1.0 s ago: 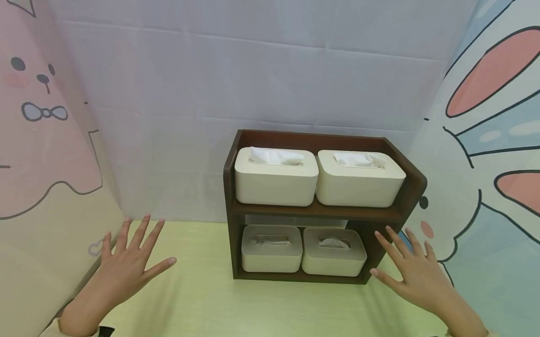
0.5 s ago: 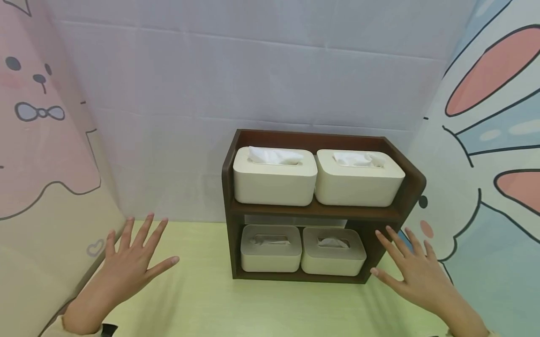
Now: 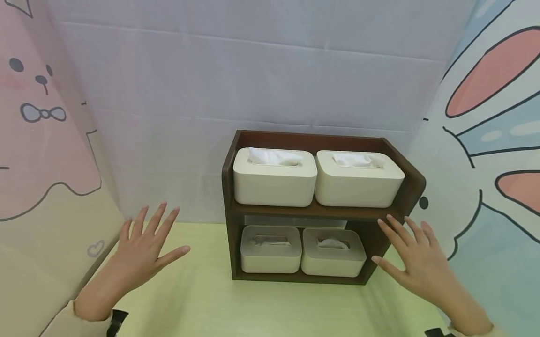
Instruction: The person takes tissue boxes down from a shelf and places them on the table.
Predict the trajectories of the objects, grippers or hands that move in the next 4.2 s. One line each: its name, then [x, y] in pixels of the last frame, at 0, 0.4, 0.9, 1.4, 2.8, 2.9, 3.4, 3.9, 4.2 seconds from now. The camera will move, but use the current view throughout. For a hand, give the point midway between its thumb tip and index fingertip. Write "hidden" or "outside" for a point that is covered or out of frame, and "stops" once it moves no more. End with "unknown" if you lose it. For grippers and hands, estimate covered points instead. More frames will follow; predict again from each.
left hand: [181, 228] [197, 205] [214, 181] [227, 169] stops
right hand: [374, 240] [377, 217] [390, 183] [400, 168] [405, 174] stops

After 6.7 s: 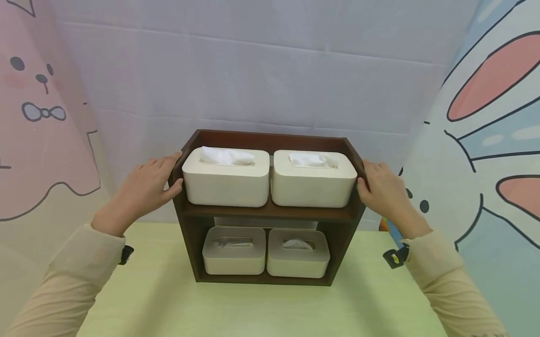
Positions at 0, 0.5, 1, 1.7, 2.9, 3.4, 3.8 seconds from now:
left hand: [178, 167] [181, 167] [195, 156] [228, 165] [232, 168] [233, 168] unknown
right hand: [360, 171] [359, 163] [356, 155] stops

